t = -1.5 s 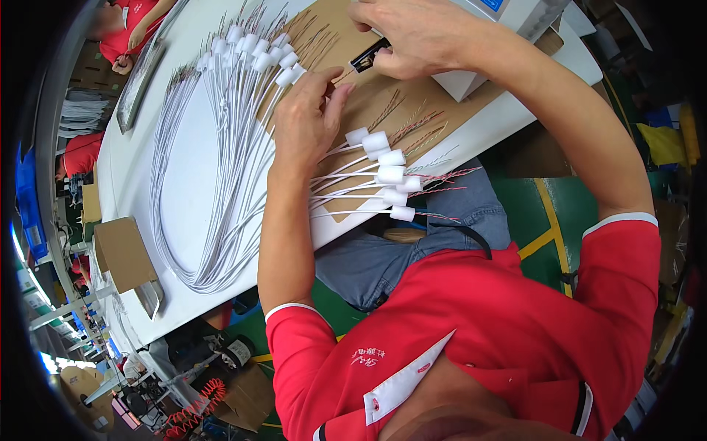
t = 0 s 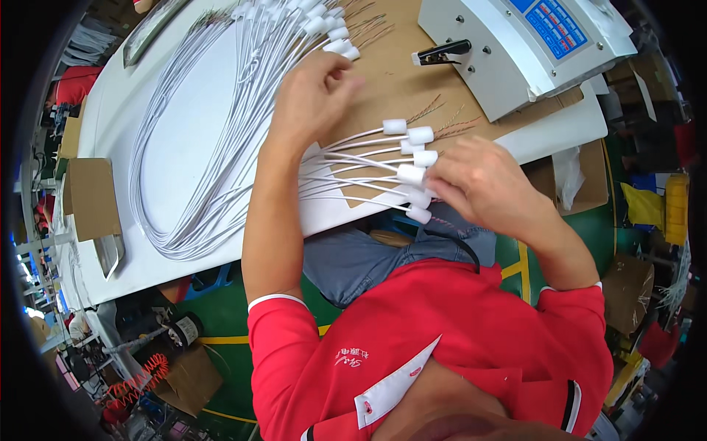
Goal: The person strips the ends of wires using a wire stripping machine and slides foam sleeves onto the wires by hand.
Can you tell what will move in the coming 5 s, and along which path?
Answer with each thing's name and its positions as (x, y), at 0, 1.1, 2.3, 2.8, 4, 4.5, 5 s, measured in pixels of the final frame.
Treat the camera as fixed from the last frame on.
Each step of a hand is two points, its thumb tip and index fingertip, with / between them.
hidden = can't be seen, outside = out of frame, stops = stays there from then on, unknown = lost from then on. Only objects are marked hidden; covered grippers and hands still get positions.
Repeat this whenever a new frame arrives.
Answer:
white cable with foam sleeve: (411, 174) (427, 170) stops
white cable with foam sleeve: hidden (387, 79) (362, 90) (363, 93) (349, 83) (358, 78) (362, 75)
left hand: (359, 81)/(347, 67) (389, 84)/(392, 50) (397, 86)/(385, 80) (387, 85)/(381, 80) (379, 71)/(376, 67) (378, 72)/(381, 63) (385, 69)/(388, 62)
right hand: (437, 188)/(443, 180) (442, 65)/(443, 38) (419, 75)/(420, 48) (385, 84)/(377, 47) (448, 44)/(445, 41) (454, 56)/(455, 41) (449, 49)/(445, 27)

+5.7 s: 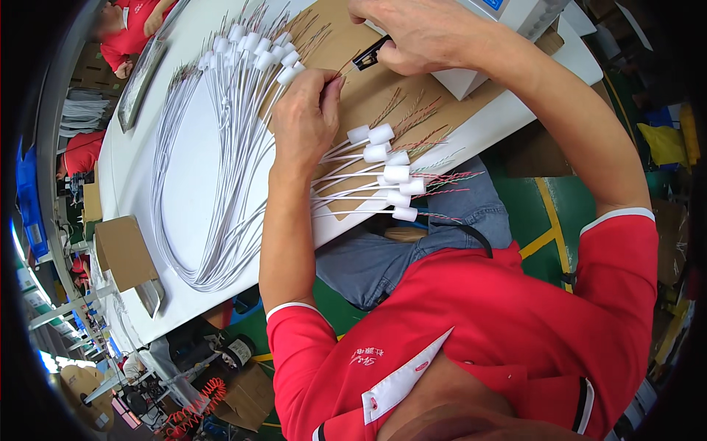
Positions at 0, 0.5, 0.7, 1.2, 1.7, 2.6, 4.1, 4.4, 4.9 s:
white cable with foam sleeve: (324, 95) (328, 91) (322, 95) (305, 96) (320, 105) (321, 101) (301, 115) (291, 111) (319, 116)
left hand: (337, 79)/(332, 76) (342, 80)/(336, 76) (341, 78)/(335, 75) (328, 72)/(326, 76) (338, 83)/(339, 79) (339, 82)/(338, 77) (316, 125)/(314, 108) (306, 125)/(306, 99) (337, 132)/(332, 104)
right hand: (395, 45)/(378, 22) (385, 50)/(371, 19) (389, 55)/(375, 21) (397, 43)/(391, 33) (389, 36)/(388, 32) (383, 45)/(377, 21) (396, 41)/(388, 28) (356, 88)/(350, 62) (338, 86)/(327, 90)

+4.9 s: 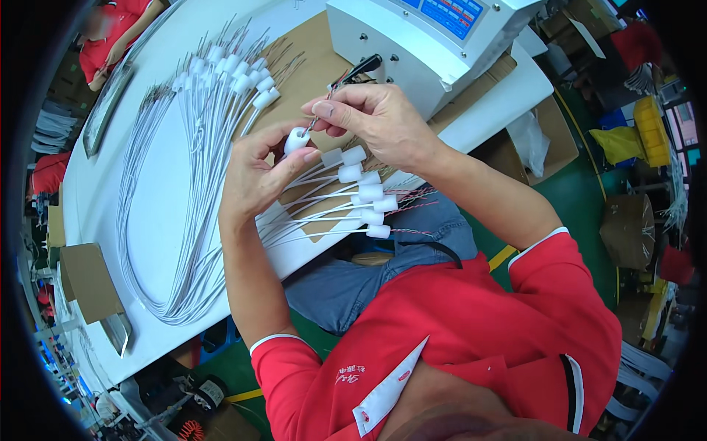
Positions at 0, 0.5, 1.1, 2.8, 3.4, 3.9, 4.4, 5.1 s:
white cable with foam sleeve: (296, 140) (341, 190) (369, 215) stops
white cable with foam sleeve: (264, 99) (264, 99) (266, 101) (312, 115) (312, 115) (314, 115) (288, 104) (302, 121)
white cable with foam sleeve: hidden hidden hidden (287, 116) (279, 104) stops
white cable with foam sleeve: hidden hidden hidden (265, 86) (274, 89) (263, 105) stops
left hand: (313, 155)/(308, 129) (258, 117)/(251, 109) (257, 122)/(252, 116) (268, 128)/(264, 127) (261, 122)/(253, 119) (280, 124)/(275, 114) (294, 124)/(265, 85) (309, 124)/(301, 91)
right hand: (321, 108)/(307, 114) (357, 156)/(350, 163) (415, 155)/(414, 144) (400, 171)/(397, 161) unknown

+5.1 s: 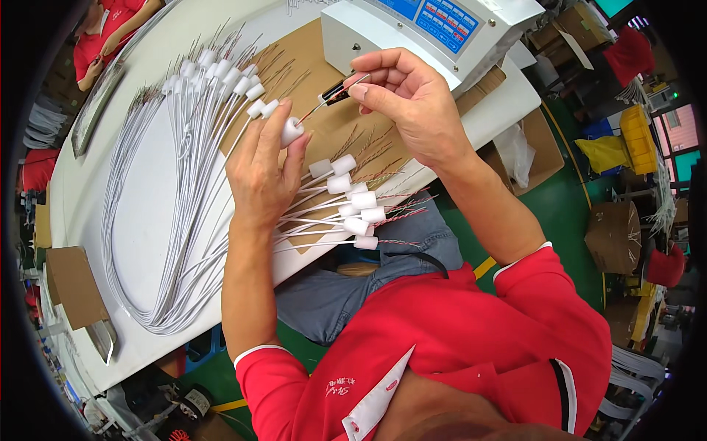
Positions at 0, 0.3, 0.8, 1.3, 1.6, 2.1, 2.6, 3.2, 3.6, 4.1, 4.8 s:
white cable with foam sleeve: (291, 130) (293, 133) (302, 155) (295, 159) (287, 144) (287, 147) (283, 146) (291, 150) (295, 151) (274, 148) (289, 140)
left hand: (298, 134)/(291, 99) (298, 133)/(294, 99) (305, 145)/(319, 145) (321, 161)/(316, 152) (314, 140)/(307, 131) (319, 144)/(309, 130) (310, 134)/(301, 130) (309, 141)/(304, 139) (321, 142)/(313, 140) (305, 135)/(300, 134) (306, 129)/(306, 122)
right hand: (356, 86)/(354, 65) (356, 83)/(360, 55) (360, 129)/(343, 106) (351, 129)/(348, 112) (362, 118)/(359, 101) (351, 112)/(344, 100) (307, 130)/(301, 92) (303, 134)/(292, 107) (314, 98)/(311, 70) (334, 121)/(335, 110) (337, 110)/(343, 102)

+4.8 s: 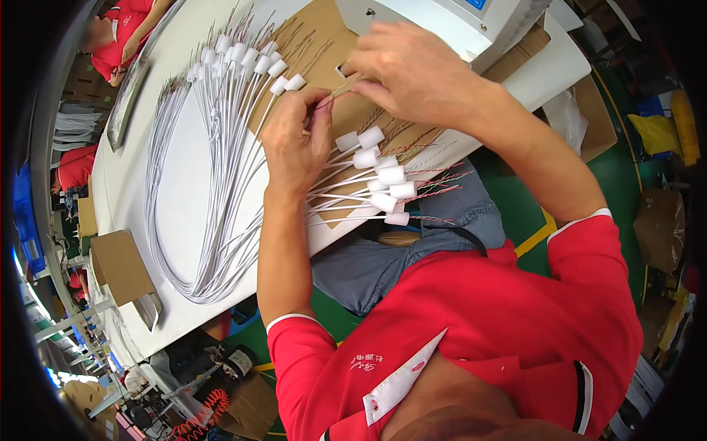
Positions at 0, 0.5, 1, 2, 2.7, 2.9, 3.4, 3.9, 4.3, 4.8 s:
white cable with foam sleeve: (310, 116) (301, 117) (300, 116) (302, 111) (293, 104) (293, 104) (299, 103) (313, 112) stops
left hand: (329, 103)/(326, 97) (322, 95)/(318, 91) (320, 93)/(317, 91) (321, 93)/(318, 88) (317, 85)/(316, 83) (313, 84)/(313, 81) (318, 80)/(316, 82) (327, 92)/(330, 85) stops
right hand: (356, 82)/(362, 72) (373, 41)/(377, 37) (372, 42)/(376, 38) (362, 28)/(349, 14) (368, 38)/(358, 20) (369, 45)/(363, 26) (376, 52)/(371, 41) (369, 44)/(370, 39) unknown

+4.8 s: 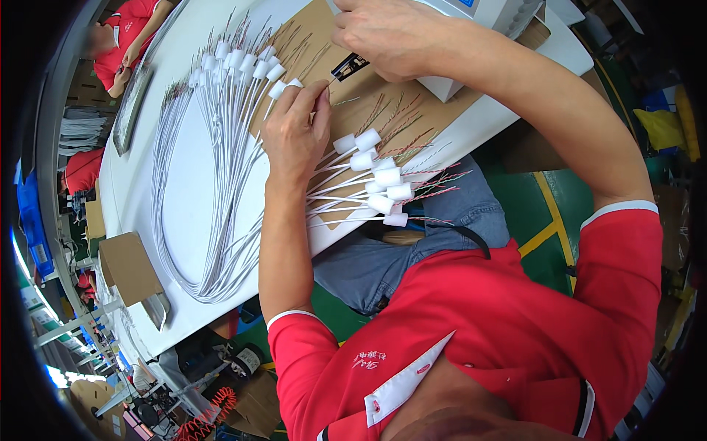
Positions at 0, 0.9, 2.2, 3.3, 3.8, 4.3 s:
white cable with foam sleeve: (313, 111) (308, 114) (296, 133) (355, 166) stops
white cable with foam sleeve: (294, 85) (294, 85) (294, 85) (294, 85) (309, 102) (314, 104)
left hand: (324, 95)/(324, 86) (324, 94)/(322, 88) (310, 144)/(304, 125) (284, 114)/(275, 112) (319, 110)/(289, 76) (319, 109)/(301, 81)
right hand: (368, 52)/(365, 39) (360, 52)/(337, 13) (379, 51)/(372, 41) (378, 165)/(388, 153) (332, 93)/(333, 76) (338, 63)/(343, 46)

